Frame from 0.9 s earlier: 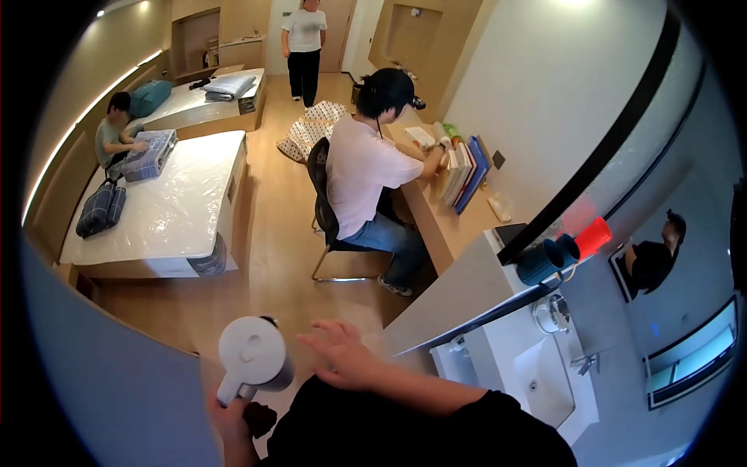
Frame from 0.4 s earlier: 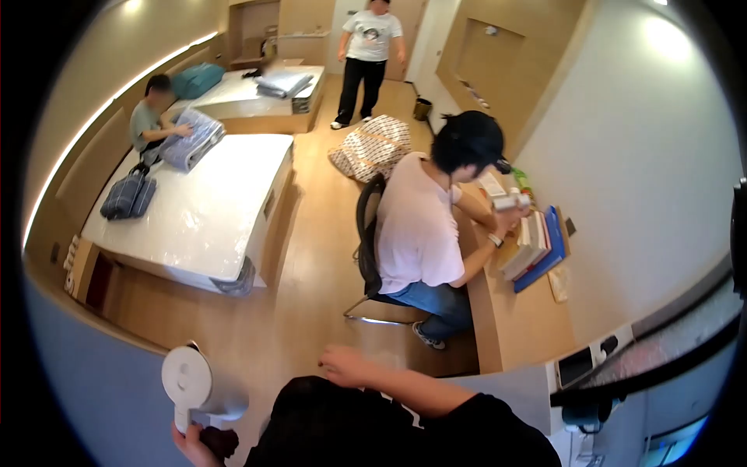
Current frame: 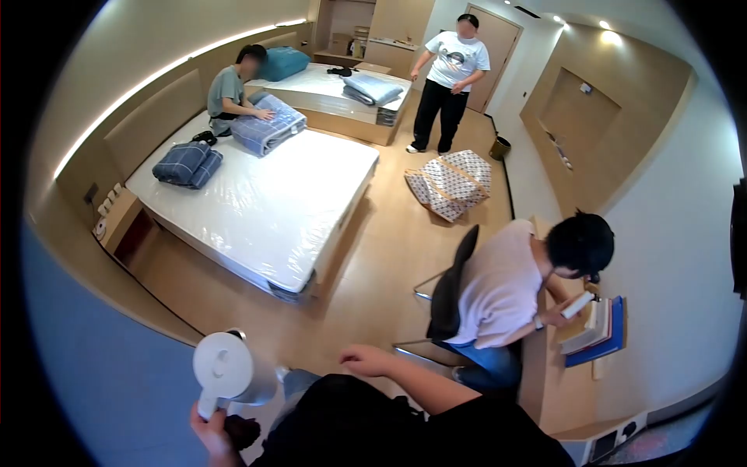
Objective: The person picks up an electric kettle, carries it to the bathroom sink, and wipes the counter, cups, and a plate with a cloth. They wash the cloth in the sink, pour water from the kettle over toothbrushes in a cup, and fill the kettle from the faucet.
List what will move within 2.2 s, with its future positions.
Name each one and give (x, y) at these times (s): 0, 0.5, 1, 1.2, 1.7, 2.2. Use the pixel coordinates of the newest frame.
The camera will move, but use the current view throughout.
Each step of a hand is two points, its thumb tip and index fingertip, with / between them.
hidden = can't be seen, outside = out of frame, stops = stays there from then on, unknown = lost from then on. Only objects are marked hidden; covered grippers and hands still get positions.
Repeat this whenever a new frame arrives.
white electric kettle: (231, 370) (175, 271) (162, 222) (149, 195) (128, 183) (101, 168)
dark brown cloth: (242, 431) (166, 324) hidden hidden hidden hidden
left hand: (218, 412)/(213, 405) (158, 305)/(155, 301) (146, 241)/(144, 238) (137, 209)/(134, 209) (116, 190)/(115, 192) (96, 178)/(94, 179)
right hand: (349, 364)/(345, 361) (412, 377)/(414, 380) (320, 281)/(322, 287) (314, 225)/(316, 230) (171, 56)/(152, 64) (105, 94)/(99, 97)

